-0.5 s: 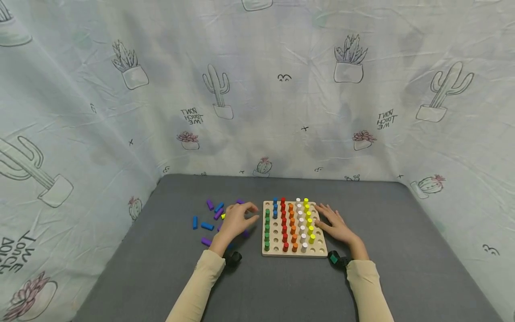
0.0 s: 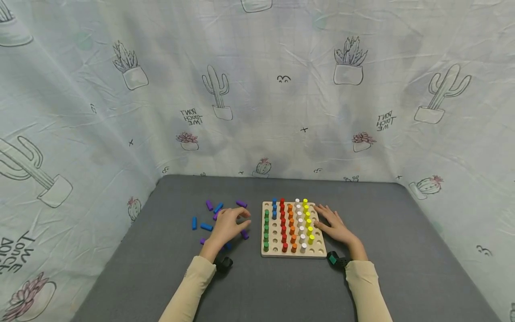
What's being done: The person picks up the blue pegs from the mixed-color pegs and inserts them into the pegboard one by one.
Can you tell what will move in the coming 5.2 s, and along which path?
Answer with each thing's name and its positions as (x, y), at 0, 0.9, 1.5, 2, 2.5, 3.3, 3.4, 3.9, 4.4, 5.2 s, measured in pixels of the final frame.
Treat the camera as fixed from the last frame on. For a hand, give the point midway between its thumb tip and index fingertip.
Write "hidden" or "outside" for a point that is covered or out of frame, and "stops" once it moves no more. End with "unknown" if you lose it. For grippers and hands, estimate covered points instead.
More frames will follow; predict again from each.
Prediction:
blue peg: (228, 245) (228, 245) (228, 245) (227, 242) (228, 244) (231, 241) (232, 240) (238, 235) (245, 230) (255, 221)
left hand: (247, 221) (236, 230) (232, 241) (229, 247) (227, 249) (231, 245) (232, 245) (239, 240) (245, 234) (255, 224)

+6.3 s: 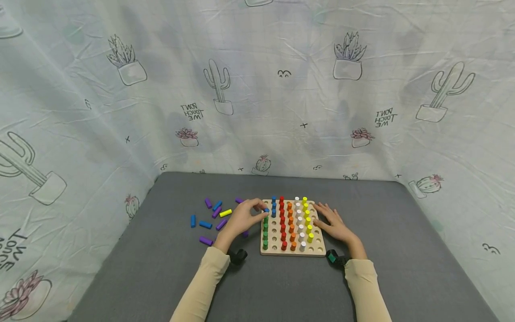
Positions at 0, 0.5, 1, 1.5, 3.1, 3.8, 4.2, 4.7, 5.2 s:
blue peg: (266, 210) (271, 210) (273, 213) (273, 217) (274, 222) stops
left hand: (265, 213) (269, 213) (271, 216) (272, 218) (269, 217) (254, 210) (243, 209) (230, 207) (223, 205)

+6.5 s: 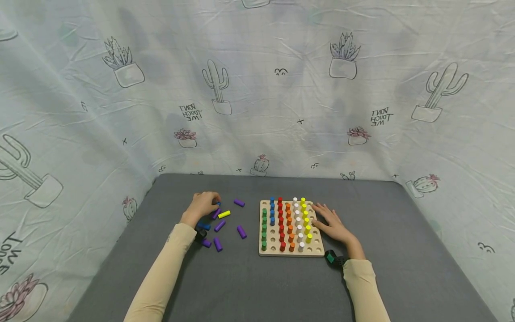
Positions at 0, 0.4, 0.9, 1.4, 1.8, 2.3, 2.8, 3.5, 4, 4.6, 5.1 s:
blue peg: (216, 205) (216, 204) (218, 203) (220, 202) (222, 204) (227, 207) (234, 210) (244, 215) (252, 215) (261, 215) (270, 216)
left hand: (216, 206) (217, 206) (216, 205) (219, 205) (222, 205) (227, 208) (234, 211) (245, 217) (253, 217) (263, 217) (271, 219)

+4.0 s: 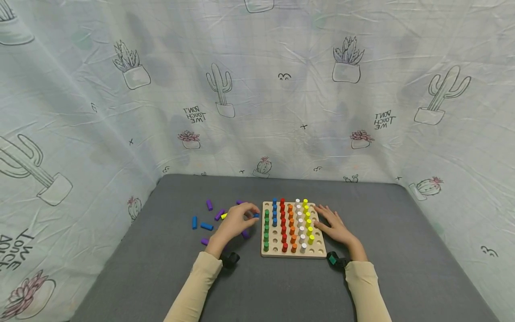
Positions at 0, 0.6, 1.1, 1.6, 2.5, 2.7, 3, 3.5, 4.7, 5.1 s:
blue peg: (255, 216) (264, 215) (272, 217) (275, 221) (275, 226) (275, 227) stops
left hand: (256, 218) (266, 218) (273, 220) (276, 225) (277, 230) (277, 229) (274, 227) (265, 225) (233, 226) (221, 227)

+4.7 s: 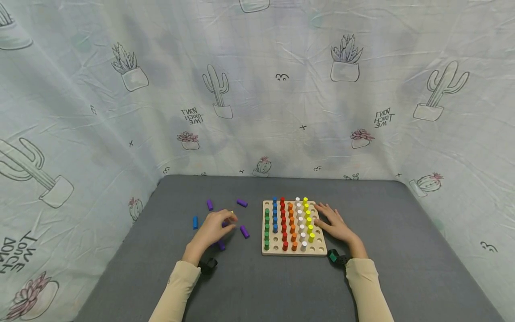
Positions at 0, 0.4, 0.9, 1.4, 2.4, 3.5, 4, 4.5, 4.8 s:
blue peg: (208, 225) (208, 225) (208, 225) (208, 227) (214, 224) (231, 219) (238, 220) (243, 220) (246, 220)
left hand: (233, 225) (222, 227) (212, 229) (208, 230) (214, 227) (230, 222) (238, 224) (243, 224) (246, 225)

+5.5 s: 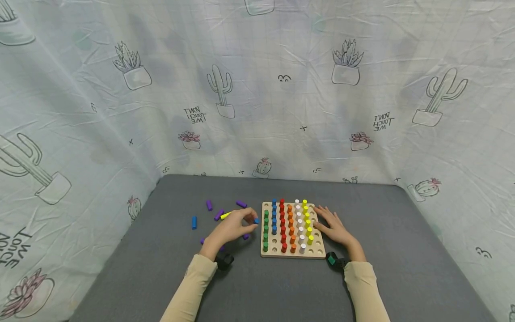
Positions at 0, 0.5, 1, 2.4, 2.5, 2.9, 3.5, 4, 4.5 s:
blue peg: (256, 221) (263, 224) (268, 225) (274, 235) (274, 235) (275, 235) (274, 238) stops
left hand: (254, 226) (262, 230) (267, 229) (274, 239) (274, 239) (274, 239) (273, 238) (260, 231) (239, 228)

